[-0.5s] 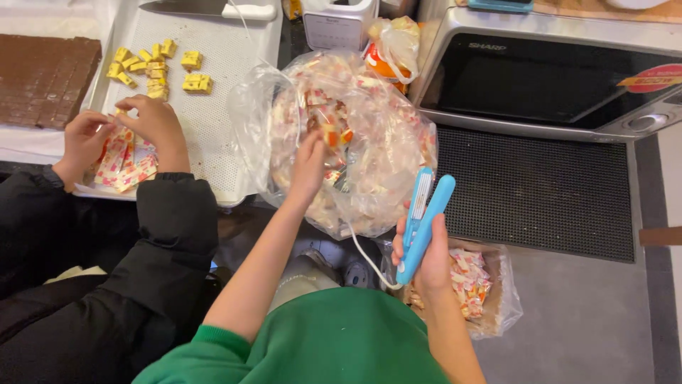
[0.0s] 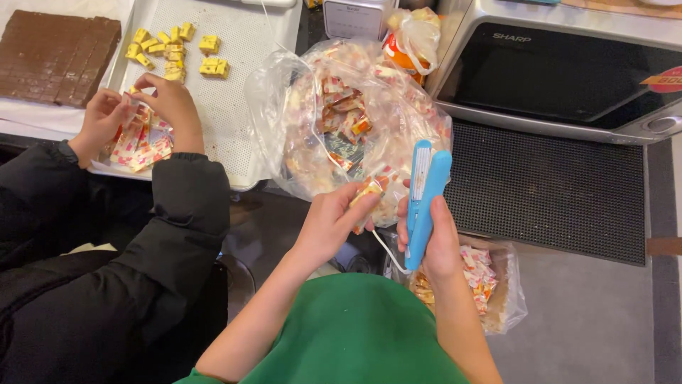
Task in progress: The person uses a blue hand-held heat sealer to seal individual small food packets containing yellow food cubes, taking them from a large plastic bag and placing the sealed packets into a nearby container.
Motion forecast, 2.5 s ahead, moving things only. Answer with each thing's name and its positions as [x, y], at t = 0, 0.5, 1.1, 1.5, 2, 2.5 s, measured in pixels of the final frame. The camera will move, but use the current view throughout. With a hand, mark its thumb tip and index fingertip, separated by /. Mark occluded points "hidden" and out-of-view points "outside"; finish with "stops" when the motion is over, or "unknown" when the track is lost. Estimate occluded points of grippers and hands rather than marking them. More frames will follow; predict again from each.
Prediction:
blue hand-held heat sealer: [424, 203] [435, 206] [441, 205] [433, 205] [426, 199] [399, 213]
small red-and-white patterned food packet: [370, 192] [383, 216] [380, 209] [373, 213] stops
left hand: [375, 198]/[380, 201] [394, 221]/[378, 231] [389, 214]/[389, 213] [375, 199]/[379, 196] [370, 189]/[373, 189] [377, 195]/[380, 197]
right hand: [438, 197]/[406, 183] [397, 215]/[417, 183] [397, 208]/[424, 183] [386, 208]/[415, 182] [387, 199]/[393, 187] [398, 205]/[382, 205]

